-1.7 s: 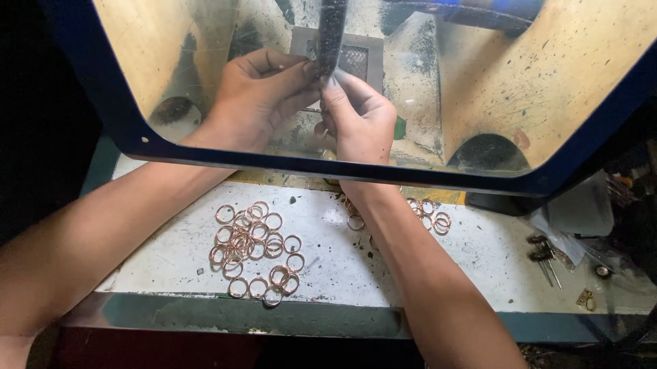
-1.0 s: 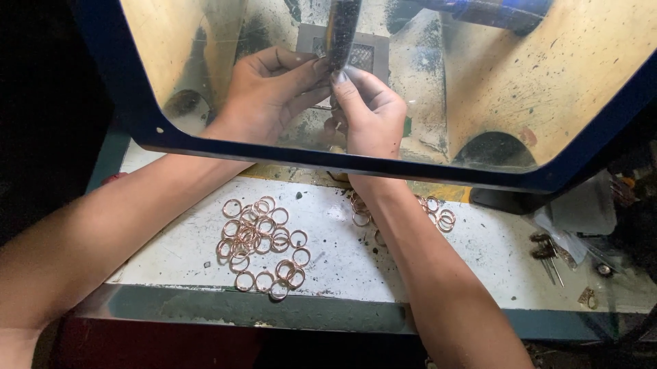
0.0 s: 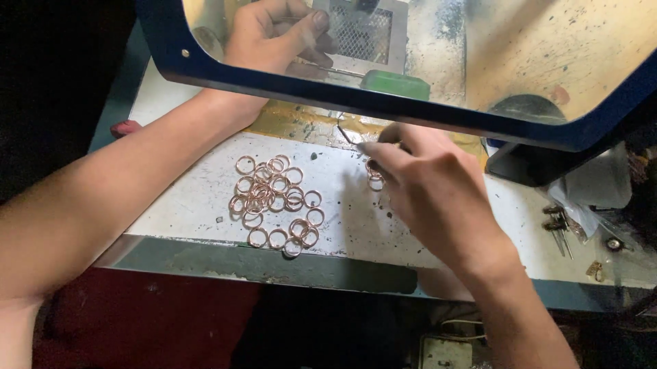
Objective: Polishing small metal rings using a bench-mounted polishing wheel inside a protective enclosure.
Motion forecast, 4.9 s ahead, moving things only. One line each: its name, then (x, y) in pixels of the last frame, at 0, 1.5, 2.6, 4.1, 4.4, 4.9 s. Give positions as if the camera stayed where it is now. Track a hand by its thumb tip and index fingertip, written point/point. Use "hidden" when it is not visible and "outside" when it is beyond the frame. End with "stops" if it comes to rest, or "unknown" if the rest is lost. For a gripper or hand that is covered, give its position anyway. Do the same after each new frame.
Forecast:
left hand: (325, 20)/(325, 28) (351, 32)/(354, 19) (337, 16)/(344, 4) (348, 28)/outside (341, 21)/(343, 10) (345, 18)/outside
right hand: (379, 167)/(365, 150) (363, 23)/(353, 20) (355, 36)/(349, 19) (353, 33)/(344, 19) (360, 35)/(352, 20) (351, 26)/(345, 11)

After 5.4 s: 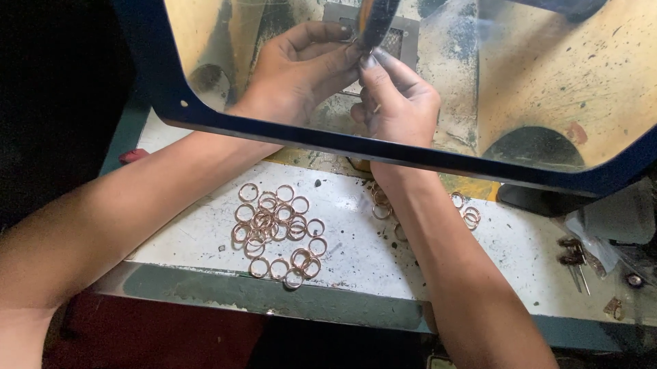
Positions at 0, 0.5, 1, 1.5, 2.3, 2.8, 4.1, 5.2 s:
left hand: (356, 54)/(344, 38) (346, 53)/(337, 29) (344, 52)/(354, 46) (353, 46)/(348, 36) (356, 45)/(346, 40) (349, 61)/(343, 56) (350, 66)/(354, 44) (360, 56)/(346, 35)
right hand: (364, 59)/(365, 44) (357, 56)/(349, 44) (366, 74)/(363, 53) (369, 58)/(359, 44) (365, 55)/(358, 39) (373, 64)/(363, 57) (365, 74)/(362, 55) (371, 64)/(367, 49)

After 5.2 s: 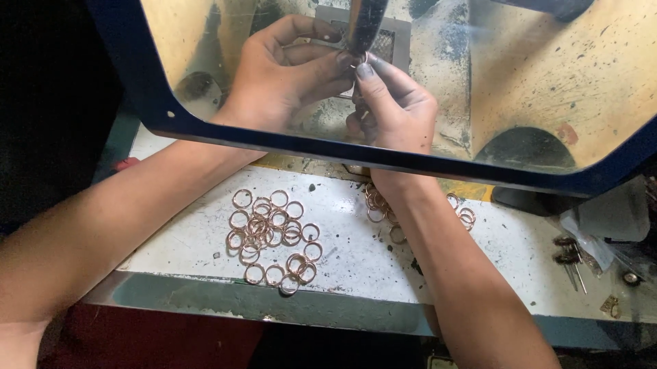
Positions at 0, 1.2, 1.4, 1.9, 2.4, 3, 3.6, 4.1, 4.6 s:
small rose-gold metal ring: (356, 57) (350, 61) (350, 57) (342, 75) (351, 62) (343, 51) (356, 57) (352, 60) (347, 52)
left hand: (348, 62)/(335, 41) (334, 66)/(335, 52) (336, 53)/(330, 42) (328, 69)/(339, 51) (337, 60)/(342, 50) (330, 56)/(338, 26) (343, 55)/(333, 45) (338, 66)/(338, 53) (338, 60)/(337, 31)
right hand: (360, 69)/(356, 53) (363, 71)/(350, 61) (356, 64)/(344, 56) (346, 87)/(359, 58) (361, 70)/(349, 65) (347, 70)/(338, 50) (358, 66)/(352, 47) (359, 76)/(351, 59) (347, 68)/(343, 47)

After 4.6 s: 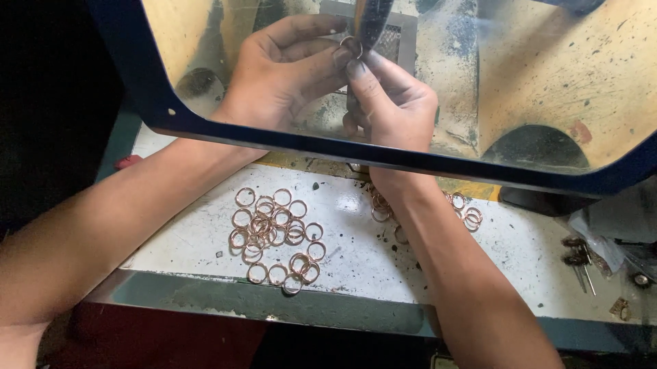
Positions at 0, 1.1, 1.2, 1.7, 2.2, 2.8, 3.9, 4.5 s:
small rose-gold metal ring: (351, 48) (357, 60) (358, 58) (359, 57) (363, 59) (361, 57) (347, 67) (356, 53)
left hand: (342, 56)/(341, 27) (341, 63)/(339, 51) (345, 65)/(341, 55) (355, 68)/(348, 48) (364, 58)/(340, 36) (360, 58)/(337, 32) (329, 57)/(343, 47) (346, 50)/(342, 40)
right hand: (351, 65)/(347, 43) (364, 74)/(355, 58) (369, 68)/(357, 57) (364, 68)/(356, 55) (370, 64)/(363, 48) (367, 59)/(356, 52) (352, 83)/(351, 64) (360, 63)/(356, 43)

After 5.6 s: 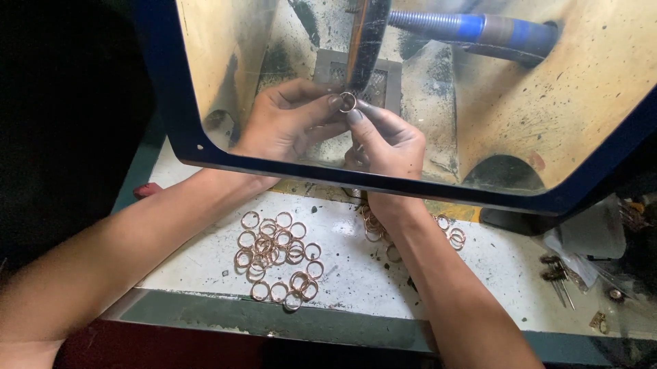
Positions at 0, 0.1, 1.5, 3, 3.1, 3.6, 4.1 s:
small rose-gold metal ring: (346, 101) (346, 101) (351, 101) (326, 100) (326, 100) (320, 89) (319, 88)
green polishing compound bar: hidden hidden hidden (373, 137) (374, 132) (350, 124) (346, 123)
left hand: (344, 99)/(341, 91) (340, 98)/(336, 94) (345, 99)/(339, 88) (330, 101)/(320, 77) (328, 100)/(321, 78) (322, 86)/(321, 73) (322, 91)/(318, 81)
right hand: (348, 111)/(349, 102) (351, 105)/(351, 96) (347, 110)/(354, 99) (372, 147)/(362, 146) (365, 142)/(362, 131) (336, 111)/(357, 92) (340, 108)/(353, 95)

